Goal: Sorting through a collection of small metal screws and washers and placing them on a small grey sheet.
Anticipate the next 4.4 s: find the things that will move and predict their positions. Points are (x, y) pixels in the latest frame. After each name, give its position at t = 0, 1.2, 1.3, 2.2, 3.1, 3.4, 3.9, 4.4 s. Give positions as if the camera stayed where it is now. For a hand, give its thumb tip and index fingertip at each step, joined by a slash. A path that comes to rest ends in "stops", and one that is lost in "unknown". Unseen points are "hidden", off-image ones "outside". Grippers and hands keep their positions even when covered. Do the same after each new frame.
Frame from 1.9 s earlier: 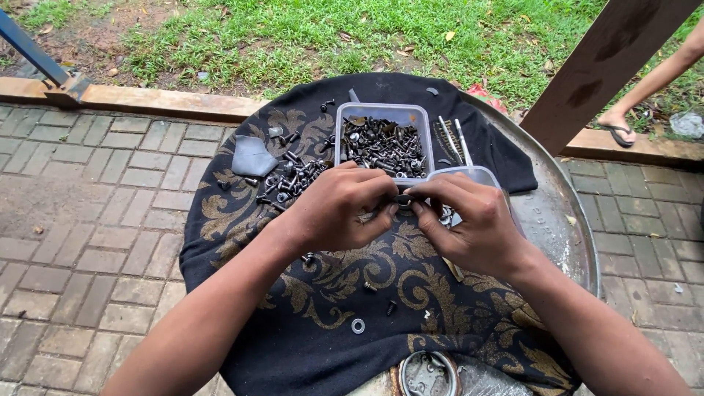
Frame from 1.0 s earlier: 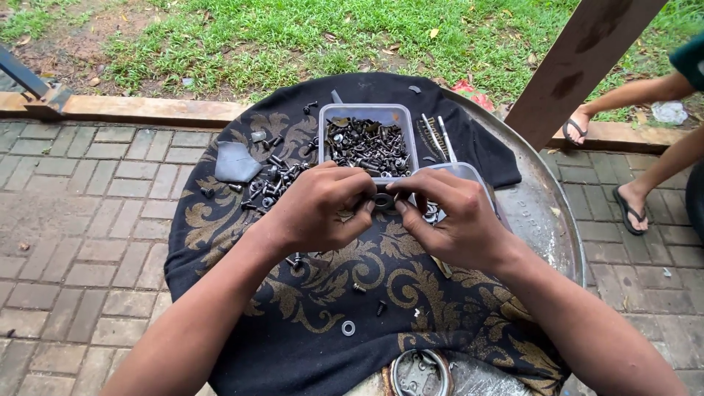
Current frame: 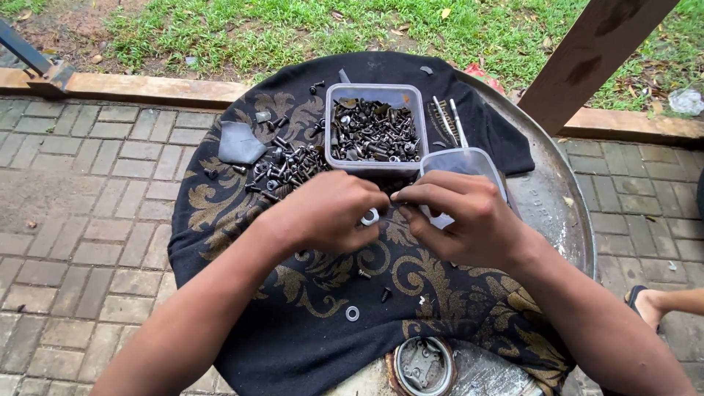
grey sandpaper sheet: hidden (426, 364) (390, 360) (393, 285) (353, 277) (314, 237) (336, 182) (354, 185)
silver metal washer: (370, 217) (370, 215) (370, 215) (367, 214) (367, 214) (367, 217) (367, 221) (387, 269)
left hand: (381, 226)/(382, 220) (379, 245)/(352, 257) (414, 265)/(380, 259) (369, 256)/(379, 244) (341, 282)/(360, 241) (305, 217)/(318, 210) (319, 152)/(323, 154) (330, 174)/(341, 131)
right hand: (404, 204)/(394, 202) (398, 201)/(392, 200) (399, 200)/(395, 196) (399, 201)/(397, 191) (381, 225)/(376, 212) (379, 239)/(356, 211) (376, 247)/(369, 242) (392, 278)/(384, 265)

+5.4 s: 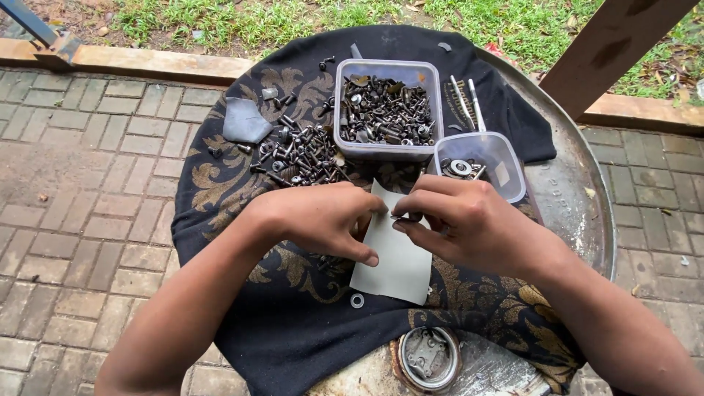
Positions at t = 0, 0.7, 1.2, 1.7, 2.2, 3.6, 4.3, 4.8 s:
silver metal washer: (405, 217) (391, 240) (392, 241) (385, 247) (385, 250) (382, 232) (390, 240) (401, 256)
left hand: (381, 260)/(372, 231) (365, 260)/(365, 222) (355, 253)/(368, 217) (351, 262)/(356, 225) (353, 260)/(354, 228) (353, 262)/(357, 224) stops
right hand: (402, 220)/(400, 215) (394, 247)/(395, 244) (400, 257)/(398, 258) (415, 292)/(385, 250) (406, 290)/(382, 245) (427, 284)/(378, 245) (444, 293)/(390, 241) (444, 314)/(401, 259)

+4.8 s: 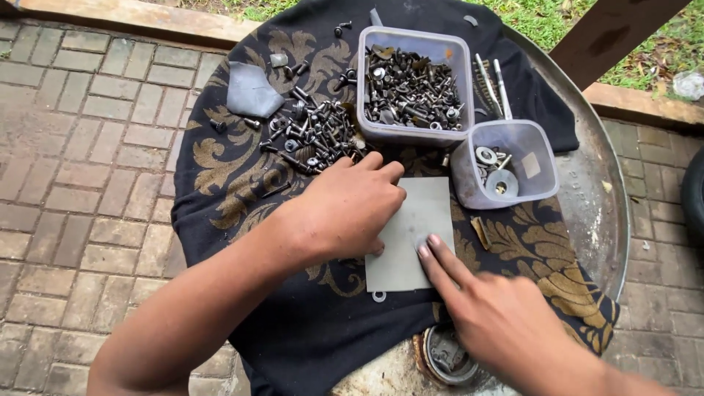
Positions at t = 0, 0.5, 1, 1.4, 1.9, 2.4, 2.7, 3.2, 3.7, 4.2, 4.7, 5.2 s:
silver metal washer: (426, 246) (419, 235) (416, 222) (421, 232) (419, 236) (412, 213) (413, 211) (417, 194) (415, 205) (399, 235) (400, 242) (394, 242)
right hand: (471, 307)/(426, 250) (444, 291)/(417, 238) (441, 271)/(414, 222) (443, 281)/(416, 231) (438, 271)/(411, 230) (428, 257)/(408, 211) (430, 257)/(411, 210) (426, 238)/(414, 194) (420, 246)/(408, 204) (413, 280)/(393, 236) (416, 293)/(393, 246) (410, 296)/(387, 243)

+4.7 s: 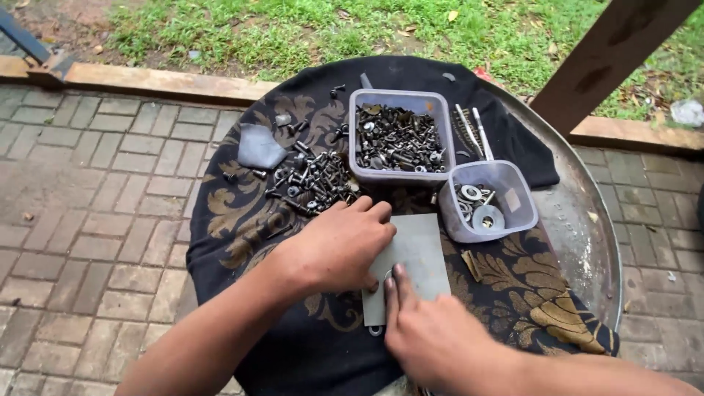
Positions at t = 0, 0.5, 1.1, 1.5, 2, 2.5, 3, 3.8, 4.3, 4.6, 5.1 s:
silver metal washer: (394, 275) (388, 276) (398, 236) (401, 251) (401, 255) (399, 255) (398, 254) (399, 254) (396, 260) (403, 247) (404, 243)
right hand: (412, 325)/(388, 279) (405, 328)/(382, 276) (411, 265)/(404, 239) (406, 268)/(397, 251) (409, 266)/(400, 256) (431, 260)/(413, 254) (426, 287)/(402, 272) (415, 289)/(409, 278) (437, 301)/(395, 261) (440, 289)/(403, 249) (429, 277)/(403, 242)

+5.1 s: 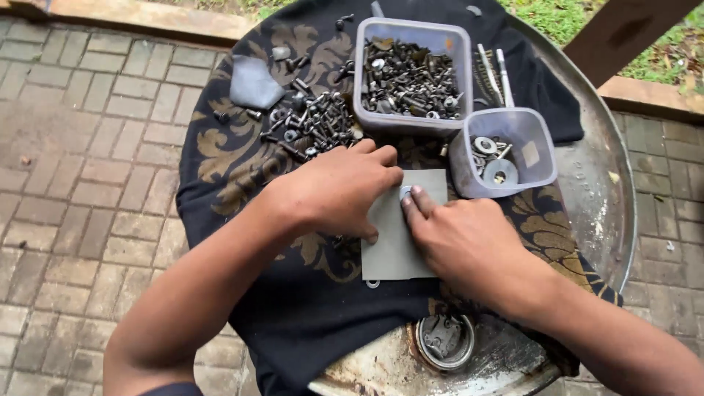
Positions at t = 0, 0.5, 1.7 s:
right hand: (432, 230)/(407, 193) (422, 235)/(397, 198) (426, 244)/(402, 205)

